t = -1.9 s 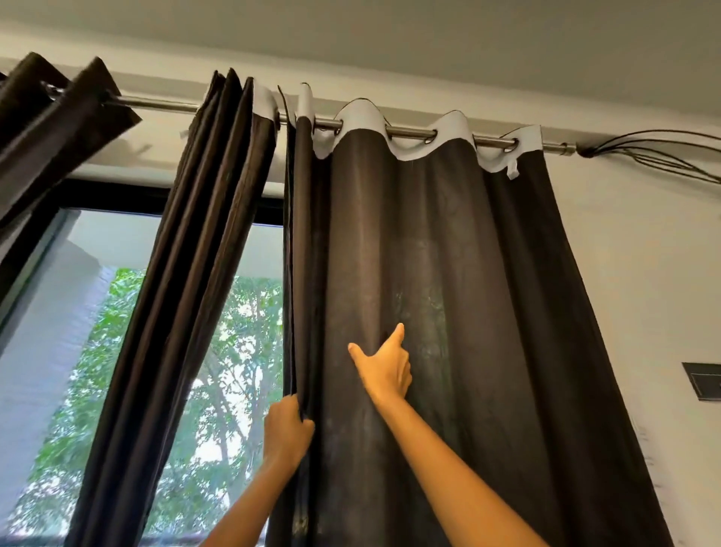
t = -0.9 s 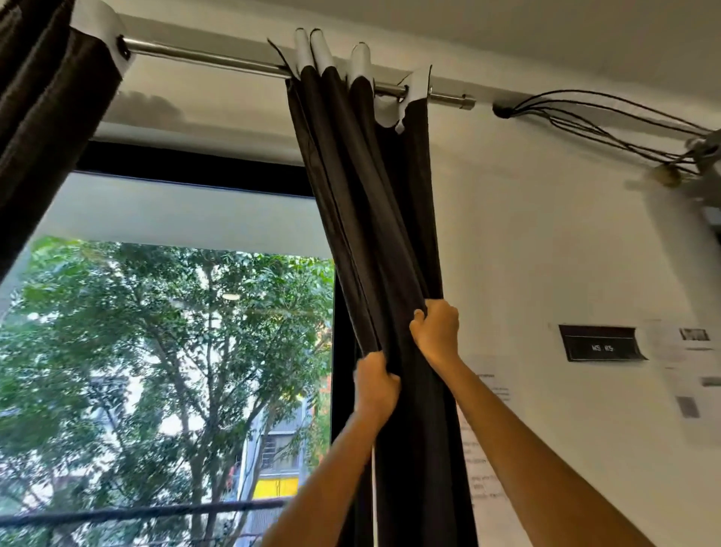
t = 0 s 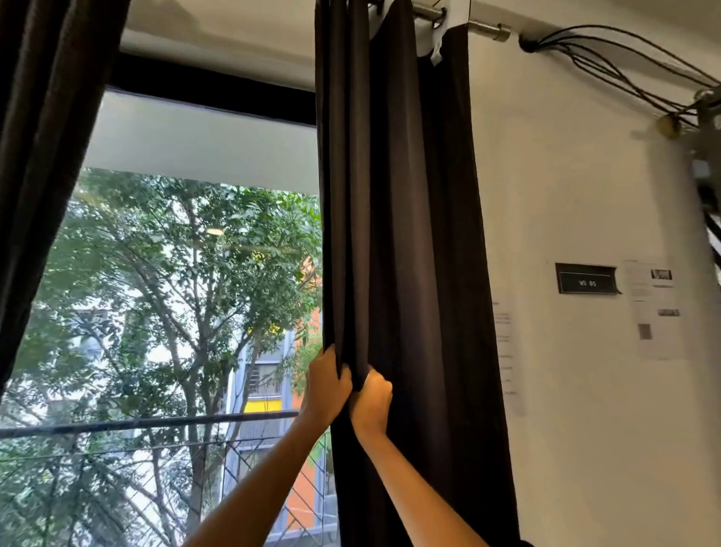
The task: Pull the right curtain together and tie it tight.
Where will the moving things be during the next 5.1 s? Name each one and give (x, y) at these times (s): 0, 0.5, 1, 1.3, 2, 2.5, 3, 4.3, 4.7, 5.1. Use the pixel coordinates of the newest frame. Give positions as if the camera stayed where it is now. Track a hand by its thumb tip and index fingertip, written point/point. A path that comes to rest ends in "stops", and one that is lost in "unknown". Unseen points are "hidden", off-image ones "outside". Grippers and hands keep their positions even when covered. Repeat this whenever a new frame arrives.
dark brown curtain with white top: (408, 350) (401, 370) (397, 371) (410, 375) (404, 395) (405, 395) (361, 404) (374, 435) (362, 440) (373, 445)
left hand: (340, 365)/(342, 355) (381, 391)/(369, 376) (338, 409)/(337, 388) (351, 423)/(349, 399) (401, 447)/(385, 426) (365, 455)/(364, 425) (344, 464)/(352, 468) outside outside outside
right hand: (353, 374)/(350, 366) (370, 405)/(357, 418) (394, 307)/(417, 290) (388, 335)/(406, 322) (373, 507)/(377, 465) (432, 381)/(464, 363) (358, 455)/(354, 428) (378, 540)/(378, 520) outside/(374, 537) outside/(385, 511)

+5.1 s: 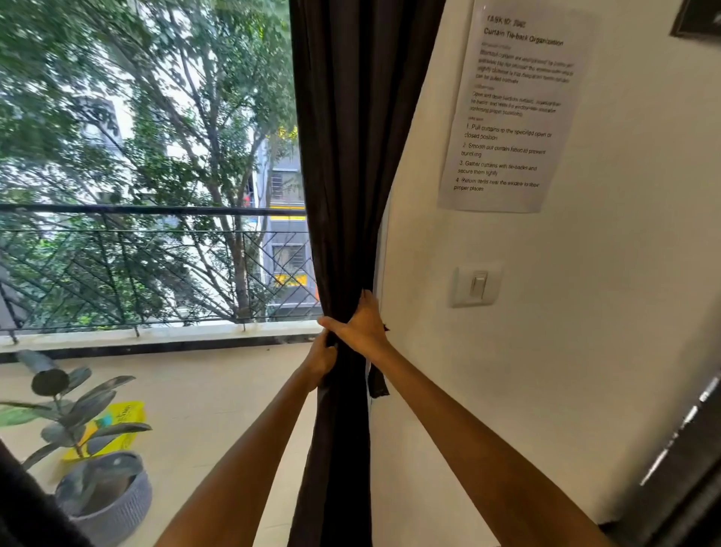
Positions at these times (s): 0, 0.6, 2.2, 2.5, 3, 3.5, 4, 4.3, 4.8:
dark fabric tie-back: (377, 378) (367, 375) (343, 336) (339, 337) (347, 334) (346, 327) (357, 341) (374, 350) (363, 345)
left hand: (338, 345)/(344, 324) (380, 379)/(357, 375) (345, 326)/(350, 321) (342, 326)/(348, 317) (344, 321)/(357, 323) (343, 335)/(339, 331) (368, 356)/(354, 337) (364, 352)/(365, 333) (357, 354)/(359, 350)
right hand: (318, 320)/(353, 286) (333, 310)/(345, 291) (358, 353)/(337, 309) (350, 354)/(335, 330) (357, 345)/(354, 329) (348, 344)/(369, 330) (362, 332)/(362, 323) (374, 333)/(369, 332) (373, 360)/(368, 352)

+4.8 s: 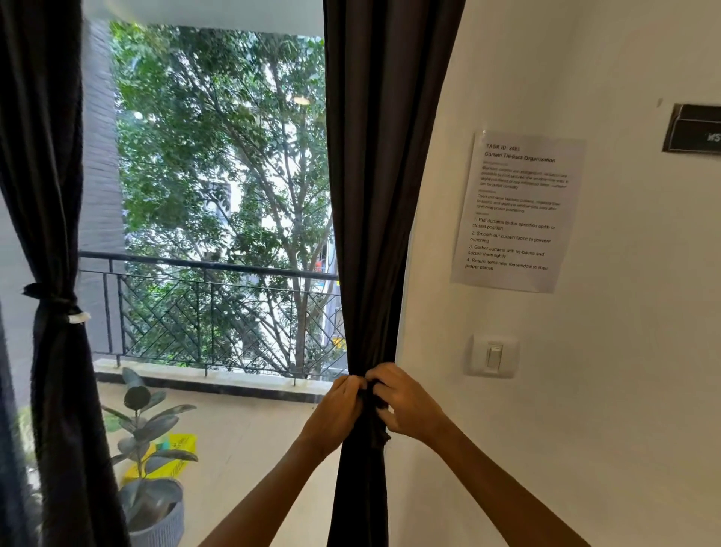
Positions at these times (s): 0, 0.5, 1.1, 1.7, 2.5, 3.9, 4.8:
dark brown curtain with white top: (370, 288) (374, 282) (375, 286) (364, 283) (366, 292) (378, 289) (370, 269)
dark fabric tie-back: (367, 386) (370, 385) (362, 381) (349, 393) (352, 395) (375, 391) (360, 381)
left hand: (360, 392)/(365, 391) (371, 388)/(363, 372) (356, 384)/(355, 383) (336, 395)/(342, 393) (337, 390)/(342, 397) (363, 379)/(356, 378) (370, 402)/(365, 381)
right hand: (374, 400)/(372, 394) (366, 375)/(370, 374) (364, 389)/(360, 377) (358, 402)/(348, 379) (352, 406)/(361, 400) (394, 392)/(406, 404) (339, 362)/(361, 343)

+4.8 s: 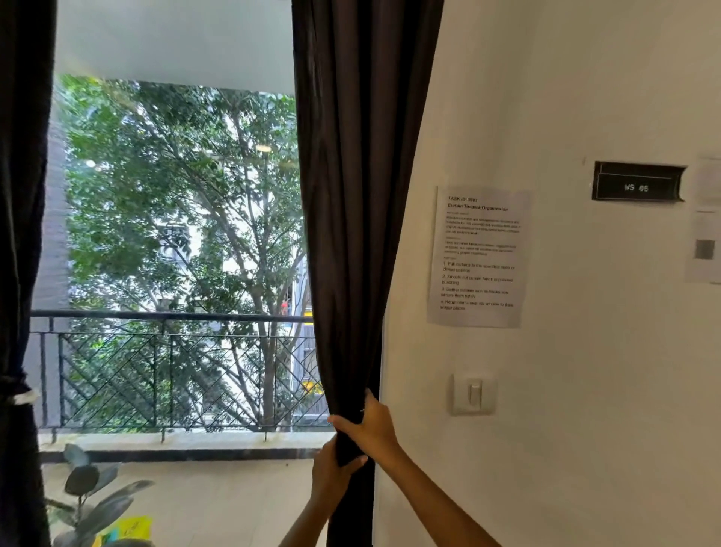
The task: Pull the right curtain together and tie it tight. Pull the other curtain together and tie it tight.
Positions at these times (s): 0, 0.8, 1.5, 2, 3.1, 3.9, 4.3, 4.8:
dark brown curtain with white top: (349, 316) (348, 319) (352, 322) (347, 314) outside hidden hidden hidden
left hand: (361, 458)/(353, 434) (345, 458)/(338, 444) (359, 391)/(346, 375) (362, 413)/(328, 416) outside outside outside outside
right hand: (327, 419)/(347, 394) (331, 430)/(343, 405) (338, 439)/(349, 432) (335, 448)/(357, 417) outside outside outside outside

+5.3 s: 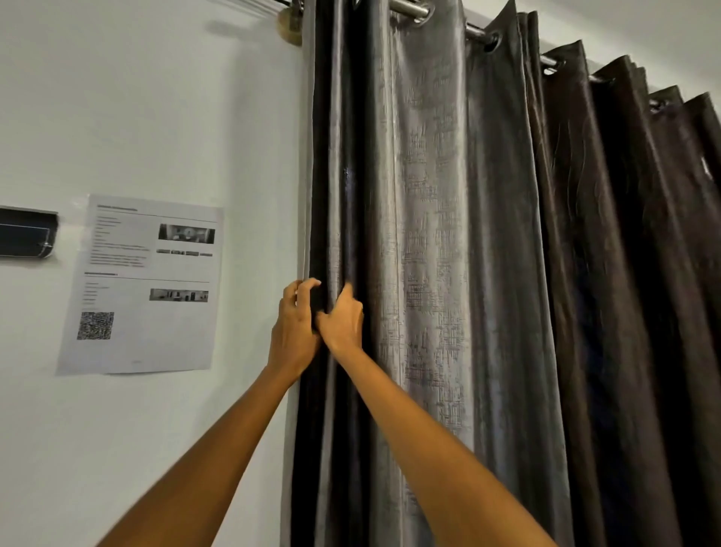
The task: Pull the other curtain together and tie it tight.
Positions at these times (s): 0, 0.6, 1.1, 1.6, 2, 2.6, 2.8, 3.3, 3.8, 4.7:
silver-grey curtain: (417, 338) (426, 354) (419, 364) (417, 363) (427, 388) (424, 395) (423, 386) (403, 328) hidden hidden
left hand: (314, 313)/(316, 281) (345, 413)/(333, 403) (346, 421)/(338, 416) (335, 373)/(326, 358) (357, 473)/(355, 448) (366, 461)/(361, 462) (372, 464)/(368, 465) (359, 406)/(334, 394) unknown
right hand: (322, 310)/(339, 289) (347, 427)/(336, 418) (377, 345)/(389, 322) (366, 332)/(365, 324) (385, 492)/(377, 477) (439, 390)/(438, 396) (453, 310)/(489, 298) (428, 249)/(446, 247) unknown

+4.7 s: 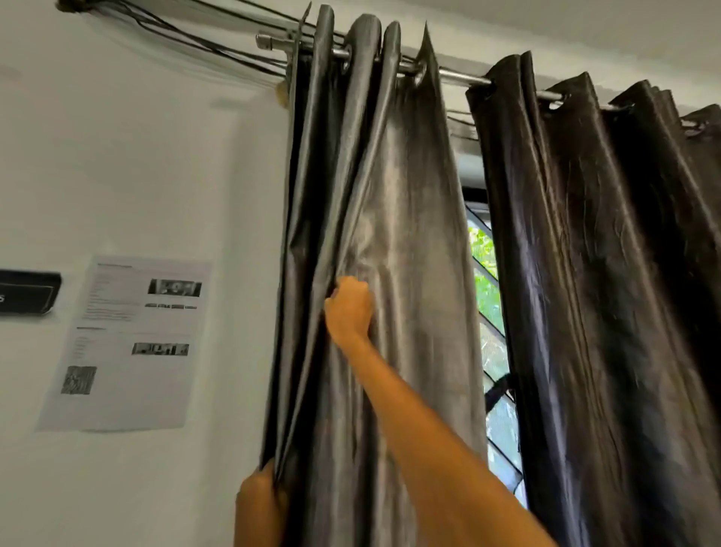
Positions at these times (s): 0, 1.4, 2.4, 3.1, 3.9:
silver-grey curtain: hidden (386, 485) (367, 485) (341, 498) (338, 507)

